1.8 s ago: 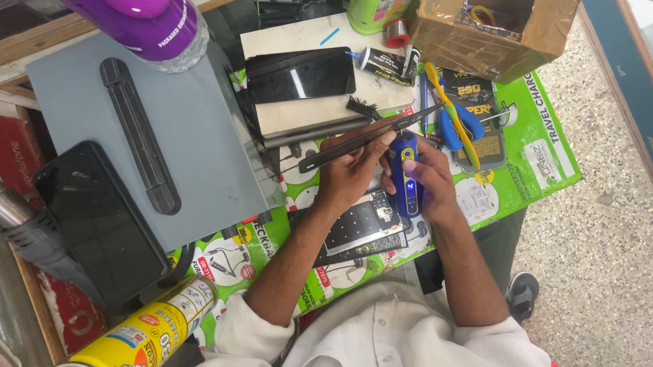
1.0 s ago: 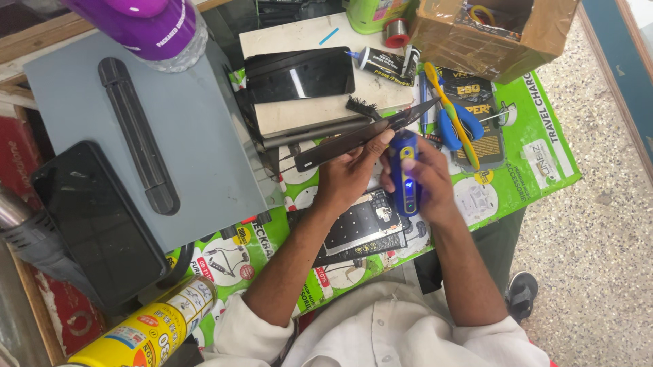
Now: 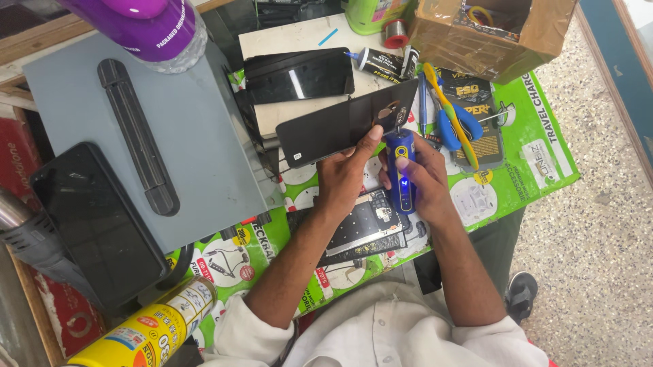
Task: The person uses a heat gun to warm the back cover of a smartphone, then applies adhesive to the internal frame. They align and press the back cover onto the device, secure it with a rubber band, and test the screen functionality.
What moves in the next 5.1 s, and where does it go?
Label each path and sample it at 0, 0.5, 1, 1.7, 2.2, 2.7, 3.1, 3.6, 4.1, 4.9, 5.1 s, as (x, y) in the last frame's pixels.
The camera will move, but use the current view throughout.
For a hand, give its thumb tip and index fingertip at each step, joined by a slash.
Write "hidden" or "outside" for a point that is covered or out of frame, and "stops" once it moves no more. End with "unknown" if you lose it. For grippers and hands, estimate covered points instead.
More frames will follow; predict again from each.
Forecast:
dark phone back cover: (347, 123) (348, 126) (346, 126) (344, 121) (346, 126) (347, 128) (346, 128) (341, 124) (341, 123) (357, 140) (353, 134)
left hand: (375, 131)/(383, 130) (375, 134)/(381, 135) (376, 136)/(385, 137) (374, 132)/(379, 132) (376, 134)/(379, 126) (375, 137)/(378, 129) (377, 137)/(382, 131) (375, 133)/(380, 137) (372, 133)/(371, 125) (380, 136)/(384, 113) (378, 138)/(381, 117)

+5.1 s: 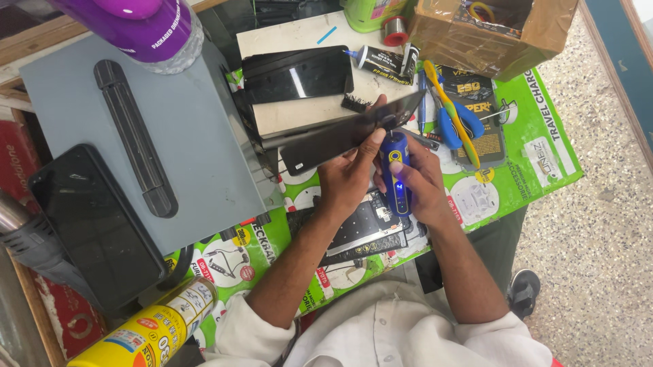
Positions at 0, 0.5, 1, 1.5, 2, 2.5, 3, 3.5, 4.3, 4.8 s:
dark phone back cover: (352, 134) (343, 124) (343, 124) (344, 125) (344, 123) (344, 126) (343, 125) (326, 114) (340, 122) (348, 119)
blue electric rotary tool: (396, 173) (400, 171) (399, 173) (399, 172) (399, 172) (396, 173) (396, 176) (423, 168) (404, 176) (468, 147)
left hand: (377, 137)/(380, 117) (374, 132)/(379, 132) (374, 132)/(378, 128) (376, 133)/(378, 125) (376, 136)/(379, 127) (375, 133)/(380, 129) (374, 135)/(372, 130) (363, 133)/(341, 115) (373, 135)/(369, 124) (380, 139)/(375, 124)
right hand: (396, 167)/(382, 150) (399, 163)/(386, 152) (397, 165)/(385, 151) (398, 165)/(383, 152) (397, 166)/(383, 153) (396, 167)/(381, 154) (397, 167)/(381, 153) (431, 149)/(416, 124) (388, 166)/(400, 135) (446, 126)/(470, 112)

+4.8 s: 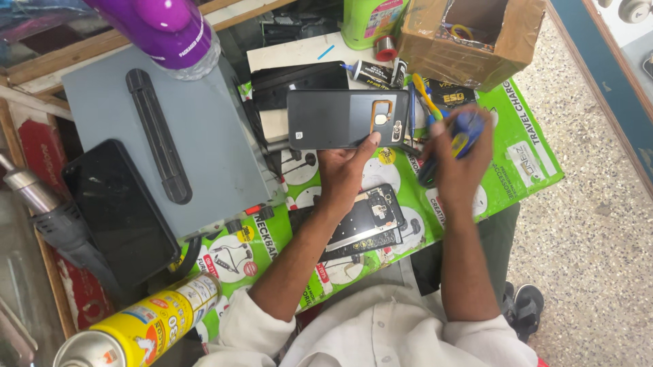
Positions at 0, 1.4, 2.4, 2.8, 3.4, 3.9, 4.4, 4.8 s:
dark phone back cover: (347, 119) (395, 111) (346, 158) (342, 165) (204, 199) (184, 199) (178, 223) (372, 159)
blue electric rotary tool: (454, 143) (445, 131) stops
opened phone with exposed frame: (359, 217) (359, 217) (359, 217) (359, 217) (346, 228) (343, 221) stops
left hand: (375, 137)/(371, 124) (362, 125)/(367, 129) (305, 134)/(309, 114) (297, 138)/(330, 126) (228, 184)/(258, 209) (195, 171)/(218, 194) (169, 205)/(218, 194) (326, 155)/(320, 152)
right hand: (435, 125)/(456, 113) (438, 142)/(438, 137) (388, 183)/(390, 155) (334, 270)/(339, 233) (372, 232)/(376, 202) (321, 282)/(314, 240) (491, 237)/(495, 233) (473, 242)/(456, 205)

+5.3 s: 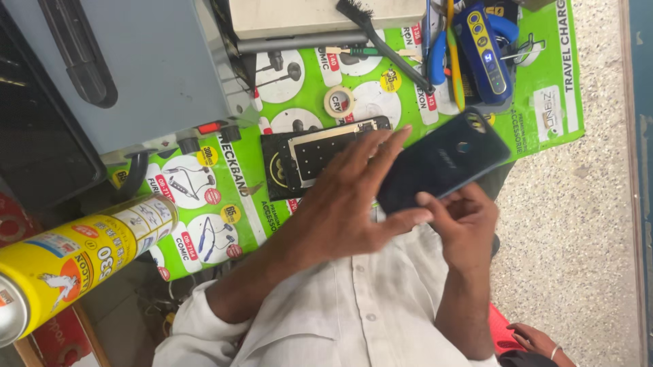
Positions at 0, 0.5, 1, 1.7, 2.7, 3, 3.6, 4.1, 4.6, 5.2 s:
dark phone back cover: (444, 163) (317, 57) (356, 77) (330, 67) (342, 90) stops
black glue tube with blue nozzle: hidden hidden hidden hidden (395, 150) (398, 179) (468, 167) (438, 152) (351, 150) (329, 155)
opened phone with exposed frame: (333, 153) (333, 153) (333, 153) (333, 153) (333, 153) (333, 153) (335, 172) (324, 195) (318, 201) (313, 200)
flat black packet with gold print: (316, 166) (316, 166) (316, 166) (316, 166) (316, 166) (316, 166) (316, 166) (316, 202) (311, 204) (310, 202)
left hand: (423, 218)/(400, 126) (314, 105)/(324, 68) (321, 104)/(314, 73) (301, 69)/(275, 37) (373, 150)/(370, 119) (382, 177)/(382, 160) (323, 212)/(283, 143) (305, 222)/(266, 138) (298, 227)/(261, 128) (298, 223)/(258, 124)
right hand: (423, 196)/(432, 179) (464, 133)/(460, 121) (416, 118)/(421, 109) (439, 48)/(450, 29) (410, 165)/(412, 141) (414, 194)/(428, 168) (495, 168)/(483, 157) (439, 161)/(444, 142) (354, 149)/(356, 136) (331, 156)/(330, 142)

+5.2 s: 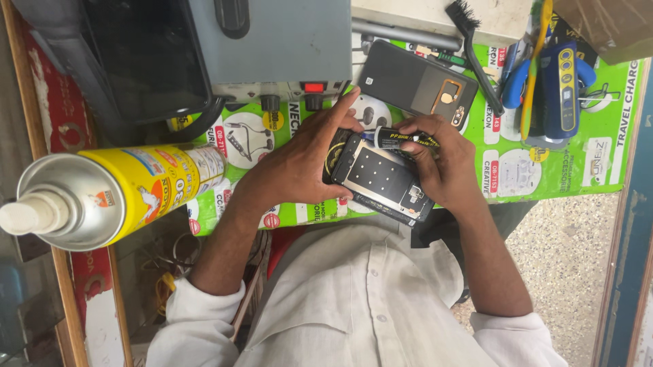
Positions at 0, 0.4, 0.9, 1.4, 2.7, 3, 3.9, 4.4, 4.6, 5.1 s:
black glue tube with blue nozzle: (402, 140) (398, 133) (395, 129) (459, 124) (506, 202) (514, 194) (503, 177) (424, 133) (409, 129) (398, 133)
opened phone with exposed frame: (386, 176) (393, 174) (396, 169) (400, 167) (463, 172) (463, 172) (463, 172) (395, 174) (388, 173) (383, 173)
flat black packet with gold print: (371, 180) (379, 177) (381, 174) (384, 170) (418, 168) (418, 168) (418, 168) (377, 177) (371, 178) (368, 179)
left hand: (349, 199)/(353, 89) (351, 197)/(357, 86) (355, 195)/(358, 88) (362, 203)/(363, 94) (477, 185)/(484, 174) (484, 165)/(491, 160) (454, 152)/(455, 155) (350, 209)/(351, 111) (343, 201)/(341, 101) (343, 202)/(343, 100)
right hand: (403, 141)/(407, 126) (414, 143)/(404, 117) (420, 137)/(402, 107) (464, 116)/(468, 105) (506, 206)/(508, 199) (514, 200)/(517, 191) (527, 183)/(514, 169) (431, 131)/(432, 122) (412, 124)/(415, 119) (398, 128)/(405, 120)

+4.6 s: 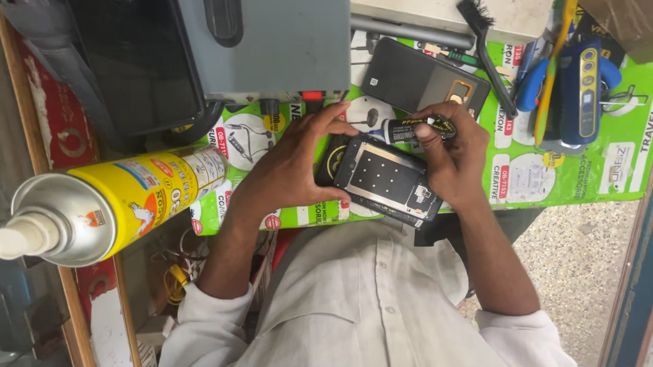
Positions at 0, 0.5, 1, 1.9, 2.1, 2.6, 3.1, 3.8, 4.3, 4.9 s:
black glue tube with blue nozzle: (414, 129) (403, 134) (400, 137) (418, 141) (426, 144) (441, 148) (426, 141) (408, 138) (438, 149) (458, 154)
left hand: (345, 203)/(343, 102) (345, 203)/(344, 101) (347, 198)/(343, 101) (349, 193)/(343, 99) stops
right hand: (416, 125)/(420, 119) (402, 129)/(410, 120) (412, 140)/(403, 117) (442, 154)/(423, 123) (450, 156)/(429, 125) (466, 163)/(446, 132) (453, 154)/(433, 124) (434, 147)/(412, 116) (463, 156)/(445, 129) (482, 165)/(464, 137)

